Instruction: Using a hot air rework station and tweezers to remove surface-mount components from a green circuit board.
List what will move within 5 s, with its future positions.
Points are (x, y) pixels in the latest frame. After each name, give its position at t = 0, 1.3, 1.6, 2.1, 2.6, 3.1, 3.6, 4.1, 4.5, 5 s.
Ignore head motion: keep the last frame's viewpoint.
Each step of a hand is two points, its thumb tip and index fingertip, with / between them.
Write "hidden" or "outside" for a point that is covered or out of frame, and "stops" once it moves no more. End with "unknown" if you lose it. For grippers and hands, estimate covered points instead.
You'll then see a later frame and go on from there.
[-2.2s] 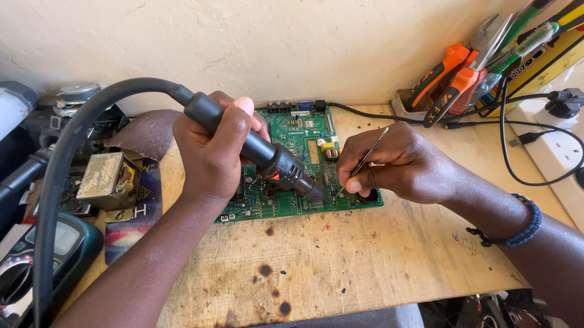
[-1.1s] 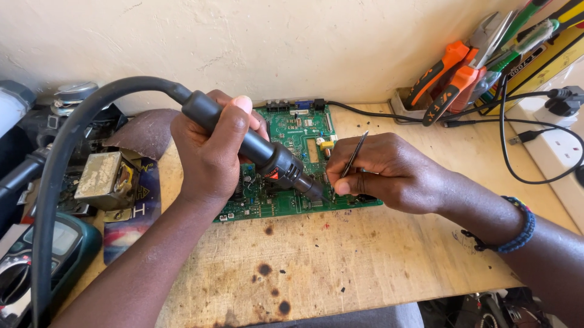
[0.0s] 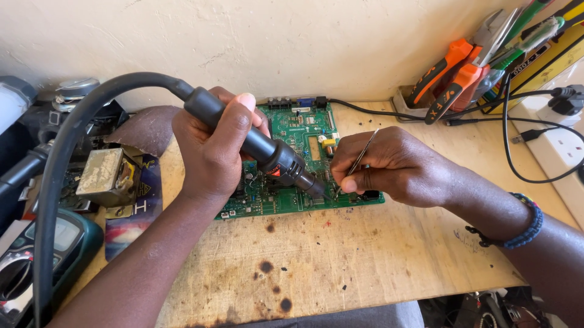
metal tweezers: (357, 162) (365, 161) (365, 162) (362, 161) (362, 163) (366, 164) (370, 153) (367, 162) (365, 163) (368, 154)
right hand: (339, 183)/(354, 193) (345, 185)/(347, 188) (346, 187)/(349, 190) (345, 182)/(347, 186) (342, 186)/(349, 191) (344, 188)/(354, 193) (350, 179)/(354, 182) (346, 185)/(349, 189) (345, 188)/(345, 188) (346, 179)/(348, 185)

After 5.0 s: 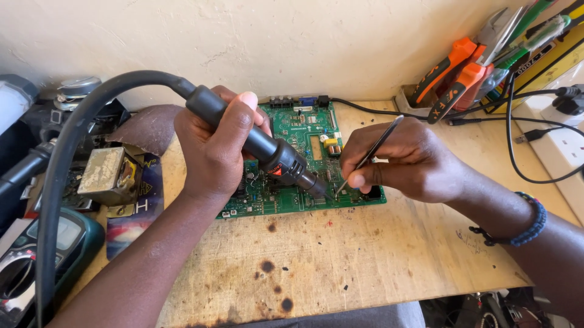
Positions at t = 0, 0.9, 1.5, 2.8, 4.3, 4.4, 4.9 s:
metal tweezers: (370, 153) (368, 161) (392, 146) (378, 163) (364, 181) stops
right hand: (348, 179)/(349, 184) (344, 184)/(354, 189) (361, 172)/(353, 165) (360, 177)/(366, 177) (362, 185)/(374, 187) stops

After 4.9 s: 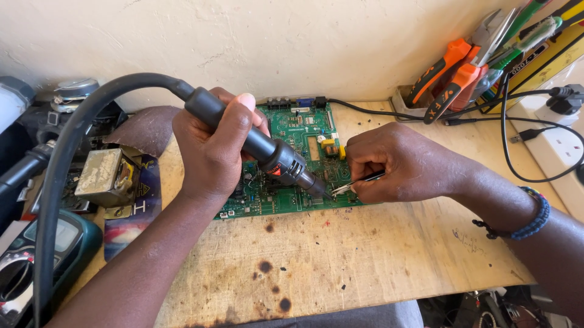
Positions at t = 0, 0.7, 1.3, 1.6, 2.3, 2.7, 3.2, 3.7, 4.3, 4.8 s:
black hot air rework gun: (257, 145) (256, 144) (256, 145) (257, 145) (257, 144) (254, 143) (251, 140) (248, 138) (261, 131) (258, 135)
metal tweezers: (361, 180) (362, 180) (361, 179) (361, 177) (371, 169) (369, 161) (363, 160) (362, 159) (374, 159) (367, 161)
left hand: (248, 103)/(255, 124) (247, 103)/(256, 123) (247, 103)/(256, 122) (247, 103)/(254, 121) (248, 102)/(256, 124) (244, 100)/(251, 124) (239, 97)/(247, 122) (236, 97)/(244, 126) (259, 89)/(258, 118) (253, 90)/(252, 121)
right hand: (360, 184)/(372, 185) (357, 183)/(371, 186) (356, 182)/(370, 183) (357, 180)/(372, 182) (365, 171)/(379, 176) (361, 163)/(367, 167) (353, 163)/(349, 165) (349, 163)/(349, 165) (357, 167)/(361, 165) (352, 168)/(358, 168)

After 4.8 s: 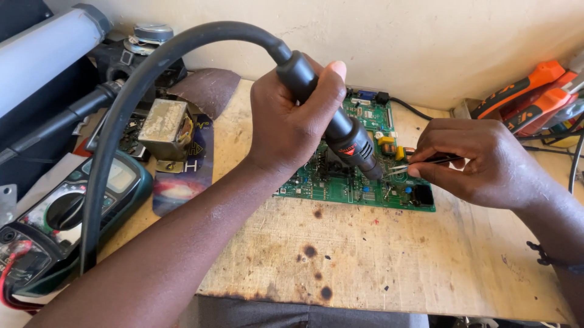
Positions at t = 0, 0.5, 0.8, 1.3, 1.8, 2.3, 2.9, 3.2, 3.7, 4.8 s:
black hot air rework gun: (332, 120) (305, 125) stops
metal tweezers: (426, 163) (405, 161) (407, 164) (410, 163) (411, 164) (412, 164) (412, 164) (413, 165) (408, 168) (406, 168)
left hand: (339, 71)/(327, 104) (305, 78)/(303, 109) stops
right hand: (408, 168)/(413, 169) (391, 164)/(400, 169) (397, 164)/(401, 168) (401, 164)/(404, 168) (404, 161)/(406, 167) (405, 161)/(406, 167) (406, 164)/(406, 168) (407, 162)/(407, 169) (406, 165)/(401, 169) (403, 167)/(399, 170)

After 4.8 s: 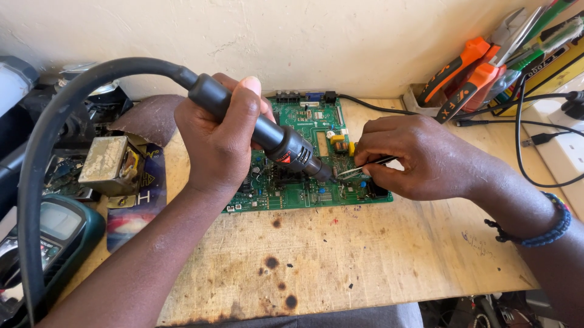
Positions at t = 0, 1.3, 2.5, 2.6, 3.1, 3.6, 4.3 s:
black hot air rework gun: (263, 131) (264, 132) (259, 129) (241, 115) (198, 90) (193, 83) (192, 84)
metal tweezers: (370, 165) (371, 164) (392, 131) (390, 124) (394, 96) (389, 105) (371, 155)
left hand: (254, 86)/(260, 115) (254, 87)/(255, 114) (245, 85)/(254, 109) (223, 73)/(229, 89) (147, 40)/(182, 72) (127, 29)/(179, 68) (128, 31)/(177, 66)
right hand: (366, 164)/(363, 167) (362, 162)/(359, 169) (385, 125)/(375, 129) (379, 119)/(374, 123) (393, 92)/(382, 90) (382, 109)/(376, 99) (374, 148)/(364, 156)

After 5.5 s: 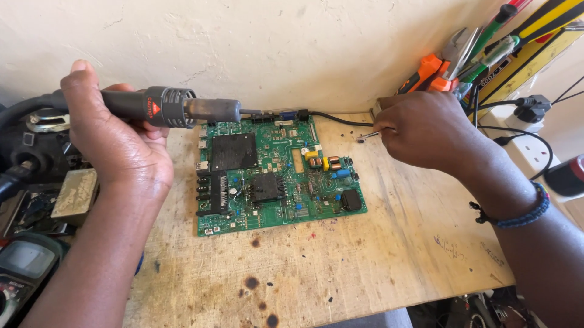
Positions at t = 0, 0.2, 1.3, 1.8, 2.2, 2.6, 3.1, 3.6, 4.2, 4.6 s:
black hot air rework gun: (146, 106) (143, 105) (131, 107) (132, 106) (133, 106) (134, 107) (136, 107) (139, 107) (146, 107) (152, 109)
metal tweezers: (377, 133) (379, 113) (362, 110) (361, 126) (359, 131) (356, 132) (356, 136) (357, 136) (352, 147) (351, 151)
green circuit board: (276, 174) (276, 174) (276, 174) (276, 174) (276, 174) (276, 174) (276, 174) (279, 174) (264, 177) (260, 178)
left hand: (82, 71)/(123, 97) (78, 71)/(120, 98) (63, 68)/(106, 111) (62, 68)/(111, 111) (62, 67)/(112, 108) (62, 67)/(113, 107) (63, 67)/(114, 107) (65, 67)/(111, 99) (71, 68)/(115, 96) (73, 65)/(116, 92)
right hand: (394, 130)/(388, 135) (392, 102)/(374, 106) (361, 113)/(356, 115) (347, 133)/(350, 143) (348, 140)/(358, 155) (347, 143)/(360, 160) (347, 146)/(354, 161) (351, 148)/(362, 169) (337, 163)/(349, 179) (335, 160)/(337, 174)

